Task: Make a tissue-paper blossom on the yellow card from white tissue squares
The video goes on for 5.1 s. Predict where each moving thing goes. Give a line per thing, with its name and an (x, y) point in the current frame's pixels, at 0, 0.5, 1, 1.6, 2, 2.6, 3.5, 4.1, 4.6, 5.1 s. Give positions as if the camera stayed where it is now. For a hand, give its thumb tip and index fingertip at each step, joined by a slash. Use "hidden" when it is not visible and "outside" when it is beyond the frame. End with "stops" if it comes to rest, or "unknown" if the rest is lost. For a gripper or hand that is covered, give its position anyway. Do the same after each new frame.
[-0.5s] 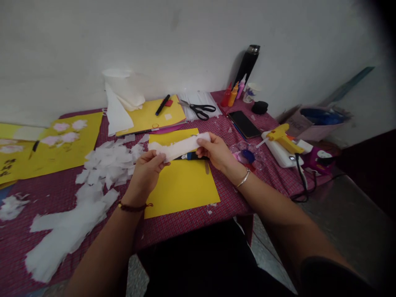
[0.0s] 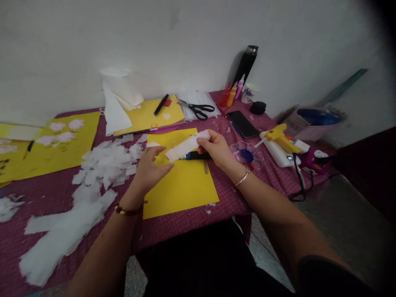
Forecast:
black-handled scissors: (196, 108) (196, 108) (196, 108) (196, 108) (196, 108) (187, 123) (166, 162) (167, 154) (168, 166) (168, 164)
white tissue strip: (186, 146) (186, 158) (161, 165) (137, 158) (141, 157) (124, 160) (130, 166) (129, 168) (136, 171) (136, 172)
left hand: (173, 164)/(166, 151) (185, 166)/(183, 166) (164, 156)/(160, 156) (135, 152)/(133, 147) (139, 163)/(146, 153) (127, 156)/(123, 156) (135, 156)/(137, 159) (133, 163)/(136, 157) (141, 167)/(140, 151) (133, 157)/(135, 151)
right hand: (196, 139)/(199, 140) (186, 160)/(190, 162) (196, 145)/(194, 142) (202, 151)/(197, 147) (202, 113)/(202, 102) unknown

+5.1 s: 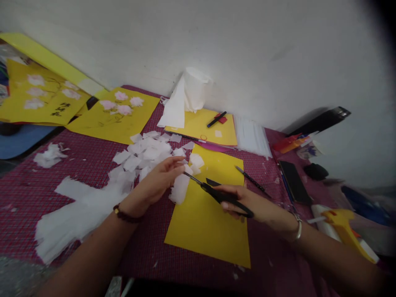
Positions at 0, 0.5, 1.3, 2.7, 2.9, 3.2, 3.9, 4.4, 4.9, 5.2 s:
black-handled scissors: (215, 194) (228, 196) (219, 206) (226, 195) (220, 194) (212, 190) (234, 196) (300, 208) (291, 227) (259, 235)
white tissue strip: (180, 185) (180, 184) (180, 190) (178, 158) (183, 167) (180, 170) (177, 162) (196, 172) (196, 158) hidden
left hand: (187, 170)/(187, 160) (185, 179)/(188, 164) (179, 158)/(192, 170) (180, 166)/(175, 167) (186, 173)/(182, 174) (184, 172)/(179, 174) (180, 171)/(176, 149) (194, 170)/(196, 164) (185, 160)/(188, 161) (134, 152)/(140, 135)
right hand: (219, 207)/(208, 191) (234, 214)/(216, 190) (221, 221)/(205, 197) (229, 211)/(210, 187) (224, 213)/(206, 187) (214, 202)/(202, 188) (251, 207)/(220, 204) (282, 208)/(245, 204) (267, 217)/(241, 216) (239, 230)/(224, 202)

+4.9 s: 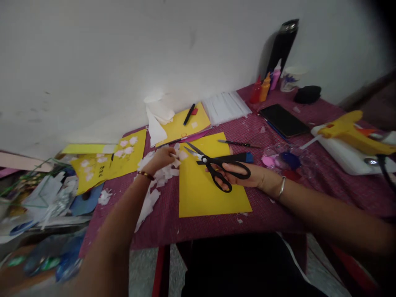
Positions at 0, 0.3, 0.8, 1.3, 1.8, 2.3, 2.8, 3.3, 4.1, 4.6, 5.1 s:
black-handled scissors: (212, 163) (212, 179) stops
white tissue strip: hidden hidden (135, 214) (114, 192) (148, 175) (192, 168) (175, 161) (196, 167) (199, 169) (195, 169) (190, 163)
left hand: (172, 160)/(176, 159) (137, 172)/(138, 161) (141, 211)/(139, 206) (112, 195)/(109, 185) (154, 178)/(154, 171) (191, 165)/(191, 158) (177, 160)/(180, 155) (200, 169)/(200, 174) (201, 169)/(202, 177) (200, 172)/(200, 179) (186, 169)/(183, 149)
right hand: (224, 165)/(215, 175) (218, 185)/(208, 173) (224, 181)/(210, 169) (224, 181)/(211, 169) (225, 184)/(212, 173) (200, 167)/(203, 167) (191, 155)/(199, 155) (193, 158)/(198, 159) (192, 161)/(199, 161) (190, 158)/(193, 157) (185, 158)/(188, 156)

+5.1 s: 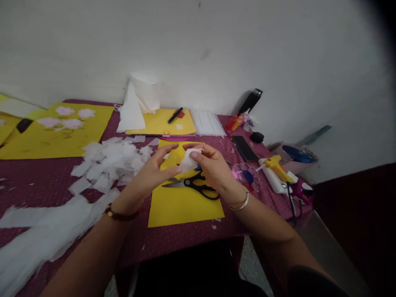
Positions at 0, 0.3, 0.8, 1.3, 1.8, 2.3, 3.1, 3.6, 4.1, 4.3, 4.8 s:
black-handled scissors: (192, 183) (192, 183) (192, 182) (195, 181) (159, 180) (158, 175) (160, 187) (158, 181) (169, 184) (167, 185) (160, 186)
white tissue strip: (189, 161) (183, 163) (165, 165) (132, 164) (116, 180) (103, 173) (115, 174) (123, 174) (118, 169) (121, 168) (127, 171)
left hand: (182, 167)/(180, 145) (184, 166)/(186, 164) (169, 157)/(170, 150) (136, 166)/(136, 157) (121, 173)/(121, 155) (108, 178)/(104, 152) (124, 173)/(116, 148) (124, 167)/(126, 153) (116, 164)/(114, 150) (122, 167)/(121, 151) (131, 171)/(130, 156)
right hand: (191, 153)/(191, 153) (183, 152)/(183, 150) (208, 190)/(198, 178) (194, 194)/(179, 173) (159, 191)/(148, 183) (160, 185)/(153, 186) (156, 205)/(147, 189) (156, 193)/(152, 191) (170, 201)/(162, 186) (169, 201)/(161, 188) (163, 200)/(157, 191)

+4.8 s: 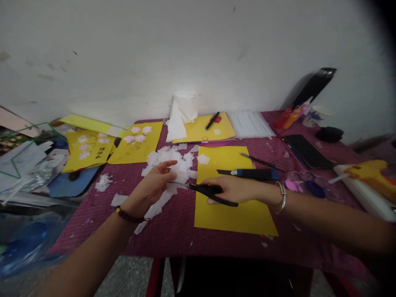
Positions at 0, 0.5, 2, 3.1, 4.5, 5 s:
black-handled scissors: (204, 191) (204, 189) (206, 184) hidden (204, 207) (198, 210)
white tissue strip: (177, 176) (178, 171) (169, 164) hidden hidden hidden
white tissue strip: hidden hidden hidden (129, 202) (163, 196) (161, 197)
left hand: (180, 176)/(178, 163) (178, 171)/(176, 159) (170, 162)/(164, 163) (120, 203)/(128, 191) (160, 212)/(164, 203) (152, 213)/(151, 209)
right hand: (208, 205)/(201, 195) (207, 201)/(201, 194) (215, 192)/(212, 199) unknown

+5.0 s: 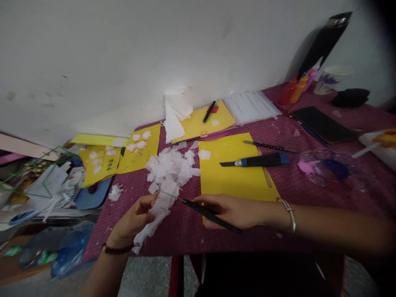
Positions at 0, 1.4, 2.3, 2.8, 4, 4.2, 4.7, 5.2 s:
black-handled scissors: (200, 210) (189, 194) (190, 184) (191, 179) (192, 186) (192, 185) (186, 190) (187, 189)
white tissue strip: (164, 200) (154, 185) (155, 174) (155, 172) (162, 182) (162, 182) (157, 178) (159, 183)
left hand: (156, 218)/(156, 214) (153, 186)/(158, 174) (155, 179)/(156, 173) (157, 180)/(158, 173) (160, 184)/(165, 184) (161, 189)/(161, 187) (156, 179)/(154, 178) (159, 185)/(158, 184)
right hand: (202, 229)/(189, 209) (196, 198)/(196, 206) (195, 184)/(194, 197) (195, 180)/(195, 193) (193, 194)/(200, 199) (193, 190)/(197, 194) (192, 196)/(197, 203) (192, 196)/(195, 203)

